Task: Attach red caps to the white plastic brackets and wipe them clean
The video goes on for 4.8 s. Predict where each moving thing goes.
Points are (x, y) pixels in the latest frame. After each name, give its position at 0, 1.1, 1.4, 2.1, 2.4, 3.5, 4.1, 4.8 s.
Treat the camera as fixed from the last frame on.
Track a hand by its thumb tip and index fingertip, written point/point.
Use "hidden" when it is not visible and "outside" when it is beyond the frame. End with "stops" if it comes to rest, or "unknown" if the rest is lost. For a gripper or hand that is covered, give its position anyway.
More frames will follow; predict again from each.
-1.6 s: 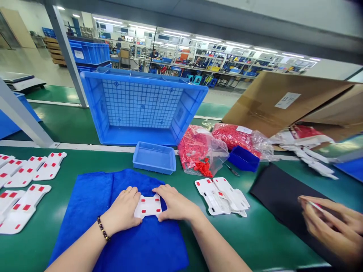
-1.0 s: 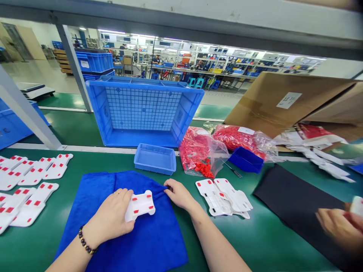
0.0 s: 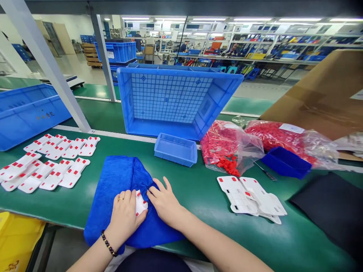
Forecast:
white plastic bracket with red caps: (138, 204) (140, 198) (135, 215) (136, 203) (138, 201) (140, 201) (136, 194) (125, 189)
blue cloth: (128, 202) (125, 199) (115, 201) (117, 203) (122, 200) (129, 200) (138, 206) (146, 207)
left hand: (143, 208)/(138, 192) (141, 211)/(137, 194) (140, 212)/(137, 195) (141, 213)/(136, 194) (143, 213)/(137, 194) (139, 212)/(137, 194) (131, 198)/(138, 193) (115, 190)/(128, 185)
right hand: (152, 201)/(144, 195) (163, 181)/(162, 184) (144, 209)/(139, 209) (166, 178)/(165, 183) (181, 179)/(181, 185) (177, 182)/(169, 177) (164, 207)/(166, 209) (165, 207)/(163, 211)

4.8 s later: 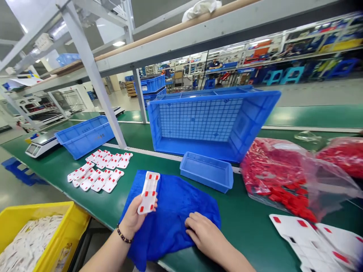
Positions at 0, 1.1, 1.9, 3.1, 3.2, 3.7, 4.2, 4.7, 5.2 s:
white plastic bracket with red caps: (149, 193) (104, 173) hidden hidden hidden hidden hidden hidden hidden
blue cloth: (167, 215) (163, 199) stops
white plastic bracket with red caps: (301, 242) (301, 242) (294, 221) (182, 178) (184, 180) (185, 181) (184, 180) (183, 179) (185, 181)
handful of red caps: hidden hidden hidden (283, 178) (283, 178) (280, 182) (277, 188) (254, 205) (246, 205)
left hand: (142, 195)/(154, 194) (150, 170)/(148, 161) (184, 181)/(178, 188) (183, 177)/(189, 175) (185, 178)/(192, 178) (186, 178)/(194, 180) (184, 177)/(193, 179) (181, 174)/(192, 177) (182, 176)/(194, 182)
right hand: (191, 229)/(189, 233) (186, 218)/(188, 218) (300, 240)/(314, 227) (278, 194)/(270, 193) (276, 187)/(273, 185) (266, 188)/(269, 182) (268, 191)/(272, 187) (242, 199)/(240, 200) (242, 191)/(239, 188)

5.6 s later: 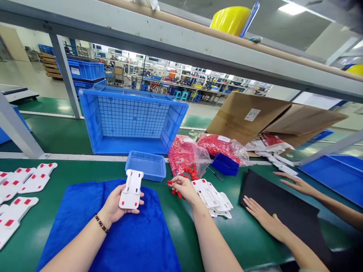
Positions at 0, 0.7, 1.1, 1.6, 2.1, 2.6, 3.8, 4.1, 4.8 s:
white plastic bracket with red caps: (132, 189) (130, 187) (127, 187) (139, 194) (132, 200) (135, 192) (139, 194) stops
small red cap: (170, 183) (159, 166) (159, 167) (159, 168) (166, 168) (162, 175) (145, 197) stops
left hand: (128, 185)/(140, 187) (124, 183)/(135, 183) (131, 194)/(133, 186) (137, 204)/(139, 187) (135, 190)/(136, 197) (137, 192)/(138, 188) (139, 200)/(140, 194) (140, 201)/(141, 200) (139, 200)/(140, 195)
right hand: (172, 185)/(172, 183) (162, 167)/(161, 167) (156, 169)/(155, 169) (161, 169)/(161, 168) (167, 170)/(165, 168) (165, 174)/(164, 175) (147, 196)/(147, 197) (146, 197)/(149, 198) (146, 196)/(150, 193)

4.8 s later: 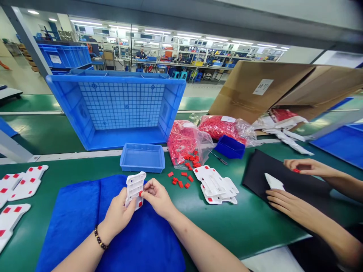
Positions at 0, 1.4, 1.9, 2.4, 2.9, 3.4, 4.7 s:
white plastic bracket with red caps: (135, 190) (139, 215) (141, 215) (145, 213) (140, 194) (126, 180) (134, 186)
small red cap: hidden hidden hidden (171, 172) (176, 162) hidden (145, 174)
left hand: (135, 198)/(136, 192) (133, 224)/(139, 218) (133, 224)/(139, 211) (133, 221)/(141, 209) (131, 192)/(131, 199) (124, 188)/(125, 183) (132, 196)/(137, 194)
right hand: (141, 194)/(146, 190) (145, 228)/(146, 216) (146, 226)/(148, 213) (171, 176)/(174, 175) (179, 163)/(176, 163) (153, 159)/(153, 160) (148, 175)/(149, 176)

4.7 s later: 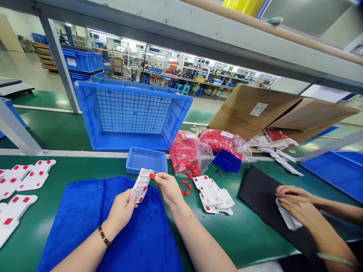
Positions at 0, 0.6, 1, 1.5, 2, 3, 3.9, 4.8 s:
white plastic bracket with red caps: (141, 186) (143, 188) (139, 223) (142, 243) (138, 241) (139, 202) (128, 193) (124, 191)
small red cap: hidden hidden hidden hidden hidden (172, 184) (157, 166) (153, 164)
left hand: (139, 195)/(142, 194) (139, 198)/(145, 199) (120, 236)/(132, 222) (141, 258)/(145, 231) (139, 247)/(145, 231) (142, 197)/(145, 191) (126, 183)/(135, 183) (121, 181)/(131, 181)
right hand: (155, 177)/(156, 179) (155, 176)/(155, 172) (159, 216)/(155, 207) (155, 257)/(148, 229) (154, 253)/(149, 230) (173, 192)/(174, 190) (158, 166)/(157, 166) (153, 164)/(153, 165)

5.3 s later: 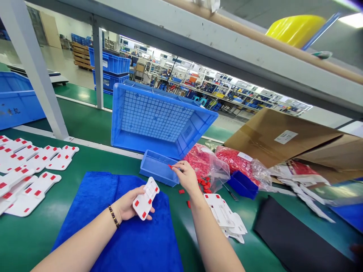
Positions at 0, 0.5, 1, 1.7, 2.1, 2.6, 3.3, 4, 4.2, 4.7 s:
white plastic bracket with red caps: (146, 199) (152, 201) (150, 208) (151, 210) (151, 209) (151, 207) (159, 206) (156, 214) stops
small red cap: (171, 167) (163, 199) (158, 203) (156, 207) (154, 205) hidden hidden hidden hidden hidden
left hand: (145, 192)/(154, 188) (147, 193)/(146, 193) (149, 194)/(145, 195) (151, 195)/(148, 200) (151, 194)/(149, 199) (150, 191)/(149, 195) (145, 201)/(154, 205) (152, 225)/(154, 205) (151, 223)/(153, 207) (153, 222)/(153, 210)
right hand: (173, 168)/(171, 169) (167, 198)/(165, 199) (161, 203)/(161, 205) (156, 206)/(160, 209) (154, 204)/(159, 202) (178, 190)/(175, 192) (170, 211)/(168, 210) (161, 227)/(157, 204) (160, 228)/(159, 208) (161, 228)/(160, 210)

